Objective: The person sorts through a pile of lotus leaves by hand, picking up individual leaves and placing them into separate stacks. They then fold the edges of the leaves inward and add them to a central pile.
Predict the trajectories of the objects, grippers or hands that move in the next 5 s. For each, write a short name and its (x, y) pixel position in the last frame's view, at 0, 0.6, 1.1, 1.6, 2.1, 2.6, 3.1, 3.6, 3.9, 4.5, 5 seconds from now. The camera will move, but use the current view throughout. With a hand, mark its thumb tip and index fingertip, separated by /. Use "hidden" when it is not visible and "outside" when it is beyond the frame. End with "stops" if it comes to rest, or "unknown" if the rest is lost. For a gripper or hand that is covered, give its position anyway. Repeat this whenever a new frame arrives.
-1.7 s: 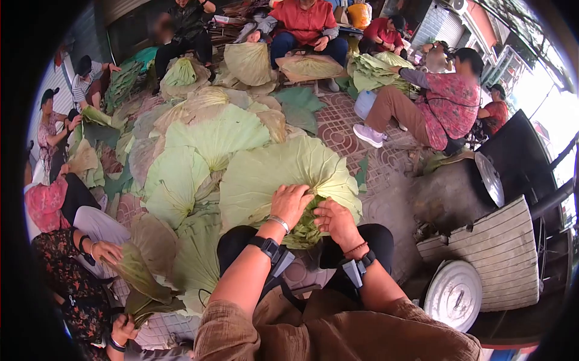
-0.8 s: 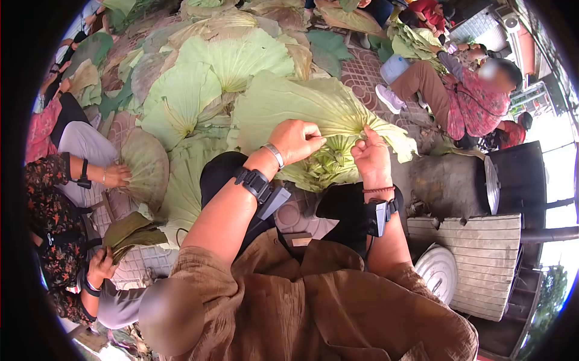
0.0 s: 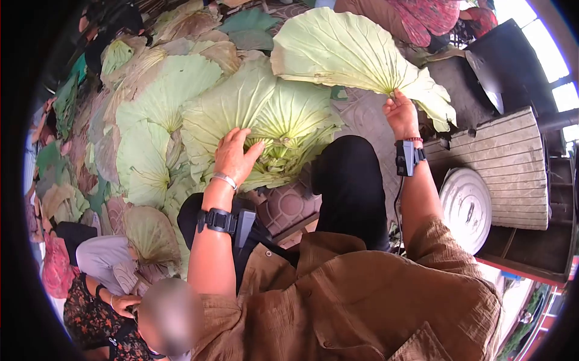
large pale green lotus leaf: (348, 56) (363, 136) (377, 129) (377, 129) (377, 129) (377, 129) hidden hidden hidden hidden hidden
pale green folded lotus leaf: (300, 108) (300, 108) (300, 108) (296, 98) (321, 82) (382, 74) (368, 142) (388, 148) stops
pale green ruffled lotus leaf: hidden hidden hidden hidden hidden (306, 108) (306, 108) (306, 108) (306, 108) (282, 97) (268, 92)
left hand: (260, 147)/(247, 131) (267, 140)/(252, 127) (267, 141)/(250, 128) (249, 132)/(234, 125) (245, 136)/(234, 132) (242, 138)/(233, 131) (241, 138)/(233, 133) (242, 134)/(234, 134) (243, 134)/(234, 136) (243, 124)/(238, 121) (250, 131)/(242, 129)
right hand: (396, 90)/(395, 90) (359, 167)/(358, 169) (361, 102)/(356, 102) (283, 142)/(283, 123) (378, 63)/(381, 67) (406, 97)/(407, 96) (358, 169)/(360, 162) (360, 111)/(358, 107) (315, 124)/(311, 114) (273, 123)/(265, 130) (296, 91)/(303, 84)

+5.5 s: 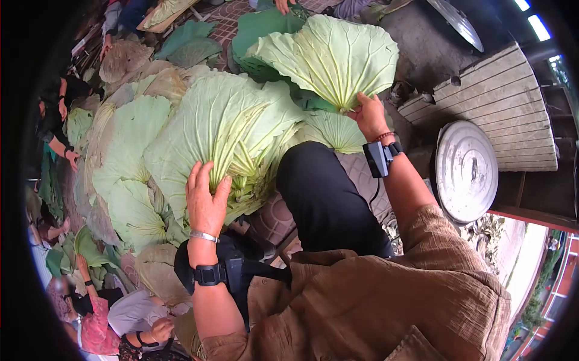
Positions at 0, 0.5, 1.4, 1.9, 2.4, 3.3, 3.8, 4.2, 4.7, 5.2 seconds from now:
pale green ruffled lotus leaf: (333, 59) (346, 118) (359, 117) (361, 143) (355, 141) (355, 141) (355, 141) (355, 141) hidden hidden
broad pale green lotus leaf: (215, 122) (215, 122) (215, 122) (215, 122) (215, 122) (196, 135) (264, 102) (360, 86) (353, 148) (356, 149)
left hand: (227, 180)/(209, 165) (232, 174)/(213, 160) (235, 173)/(212, 162) (235, 171)/(212, 161) (233, 174)/(213, 160) (196, 201)/(183, 190) (218, 212)/(211, 220) (221, 217)/(213, 222) (221, 215)/(213, 222) (230, 218)/(235, 218)
right hand: (359, 94)/(361, 91) (338, 159)/(340, 156) (357, 155)/(353, 152) (351, 183)/(348, 183) (348, 164)/(348, 169) (210, 191)/(203, 173) (364, 33)/(346, 18) (387, 131)/(390, 123) (353, 183)/(351, 186) (350, 91)/(340, 91)

